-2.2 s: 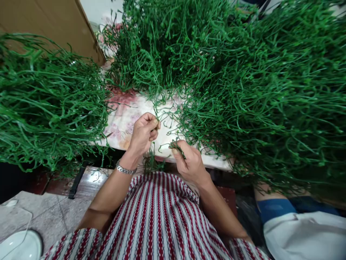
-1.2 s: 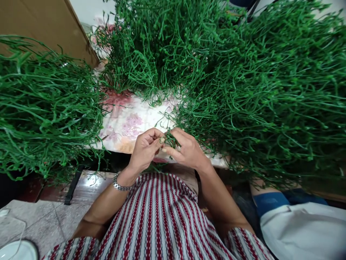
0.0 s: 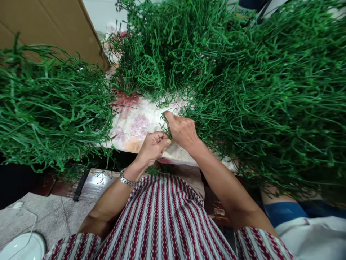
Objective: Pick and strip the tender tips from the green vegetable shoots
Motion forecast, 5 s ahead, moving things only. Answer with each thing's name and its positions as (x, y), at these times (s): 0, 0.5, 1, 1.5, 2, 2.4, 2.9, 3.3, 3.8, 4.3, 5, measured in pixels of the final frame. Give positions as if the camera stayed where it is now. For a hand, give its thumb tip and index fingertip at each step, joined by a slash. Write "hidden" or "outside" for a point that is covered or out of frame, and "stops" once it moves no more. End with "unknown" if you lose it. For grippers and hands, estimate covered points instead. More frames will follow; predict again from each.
branched green vegetable shoot: (156, 160) (149, 156) (149, 158) (148, 159) (147, 160) (149, 162) (151, 163) (148, 162) (158, 163) (155, 158) (160, 162)
handful of green shoot tips: (168, 130) (176, 118) (169, 139) (167, 144) (170, 143) (179, 152) (184, 147) (200, 146) outside hidden hidden
left hand: (176, 140)/(167, 144) (152, 121)/(146, 125) (155, 132)/(151, 133) (161, 135)/(156, 139) (159, 136)/(157, 141) (160, 151)/(158, 155) (162, 148)/(162, 153) (146, 144)/(146, 146) (150, 135)/(149, 135) (153, 122)/(152, 126) (92, 91)/(90, 95)
right hand: (170, 121)/(166, 118) (178, 116)/(175, 115) (172, 138)/(166, 134) (167, 146)/(161, 139) (172, 143)/(164, 141) (182, 148)/(174, 151) (184, 144)/(178, 146) (200, 135)/(190, 135) outside unknown

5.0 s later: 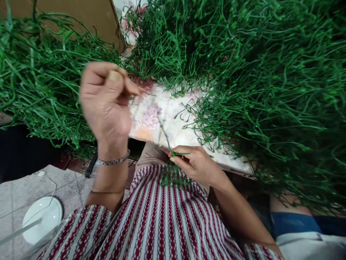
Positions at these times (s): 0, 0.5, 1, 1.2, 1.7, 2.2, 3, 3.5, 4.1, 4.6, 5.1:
branched green vegetable shoot: (172, 153) (177, 149) (183, 149) (186, 148) (178, 140) (176, 141) (175, 146) (177, 154) (175, 173) (164, 153) (176, 146)
handful of green shoot tips: hidden hidden hidden hidden hidden hidden hidden hidden (184, 180) (194, 159) hidden
right hand: (173, 157)/(171, 158) (178, 147)/(176, 154) (184, 141)/(180, 144) (190, 133)/(186, 135) (181, 140)/(181, 126) (178, 146)/(177, 138) (181, 144)/(179, 145) (180, 157)/(190, 163) (184, 182)/(184, 188) (199, 155)/(193, 160) (168, 152)/(171, 139)

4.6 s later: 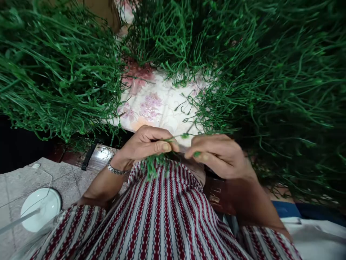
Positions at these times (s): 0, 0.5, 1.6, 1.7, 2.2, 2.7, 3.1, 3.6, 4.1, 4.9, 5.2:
branched green vegetable shoot: (165, 148) (176, 139) (176, 135) (175, 133) (175, 135) (168, 127) (171, 132) (170, 134) (175, 143) (171, 119) (179, 125)
handful of green shoot tips: (197, 155) hidden (185, 139) (184, 138) (185, 138) (183, 140) (180, 143) (182, 142) (185, 137) (190, 130) (184, 140)
left hand: (166, 145)/(171, 149) (177, 138)/(178, 137) (177, 133)/(175, 137) (176, 131)/(173, 137) (177, 126)/(170, 133) (170, 126)/(165, 130) (172, 130)/(166, 134) (174, 130)/(168, 133) (179, 138)/(172, 142) (174, 124)/(169, 127) (183, 129)/(177, 132)
right hand: (204, 151)/(197, 156) (169, 146)/(171, 132) (179, 138)/(180, 143) (179, 137)/(180, 141) (173, 136)/(179, 140) (172, 139)/(180, 147) (173, 145)/(176, 151) (176, 144)/(180, 150) (179, 154)/(180, 159) (183, 132)/(181, 137) (169, 141)/(176, 142)

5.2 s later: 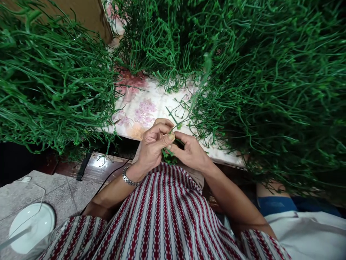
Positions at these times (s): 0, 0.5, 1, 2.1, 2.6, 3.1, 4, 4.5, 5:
branched green vegetable shoot: (173, 131) (174, 131) (164, 120) (156, 133) (159, 130) (159, 128) (155, 120) (153, 117) (173, 132)
handful of green shoot tips: (179, 144) (180, 144) (182, 144) (182, 147) (177, 153) (178, 148) (175, 142) (173, 143) (179, 142)
left hand: (176, 135)/(172, 137) (175, 136)/(173, 136) (169, 127)/(166, 130) (166, 136)/(168, 143) (165, 135)/(159, 150) (167, 132)/(164, 146) (160, 121)/(160, 134) (158, 119)/(160, 135) (169, 142)/(168, 139)
right hand: (164, 146)/(172, 147) (168, 145)/(170, 147) (174, 146)/(180, 149) (175, 150)/(178, 158) (171, 157)/(174, 164) (168, 154)/(172, 158) (167, 143)/(175, 149) (165, 147)/(168, 146) (169, 142)/(177, 148)

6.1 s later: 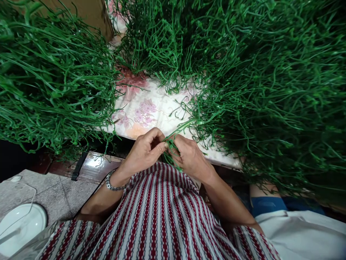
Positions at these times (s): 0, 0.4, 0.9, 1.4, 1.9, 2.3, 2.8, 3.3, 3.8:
branched green vegetable shoot: (172, 135) (167, 142) (163, 145) (164, 125) (181, 133) (161, 122) (135, 102) (151, 106) (168, 116)
handful of green shoot tips: (173, 147) (169, 155) (177, 158) (177, 144) (177, 157) (175, 152) (164, 175) hidden hidden
left hand: (165, 143)/(161, 145) (164, 150)/(152, 158) (162, 159)/(152, 169) (166, 139)/(160, 151) (170, 144)/(166, 150) (169, 137)/(164, 149) (158, 119)/(157, 134) (159, 129)/(157, 141) (164, 133)/(156, 146)
right hand: (173, 148)/(170, 150) (172, 155)/(169, 157) (177, 164)/(178, 170) (168, 148)/(172, 151) (176, 149)/(169, 154) (168, 156)/(171, 162) (158, 176)/(163, 177) unknown

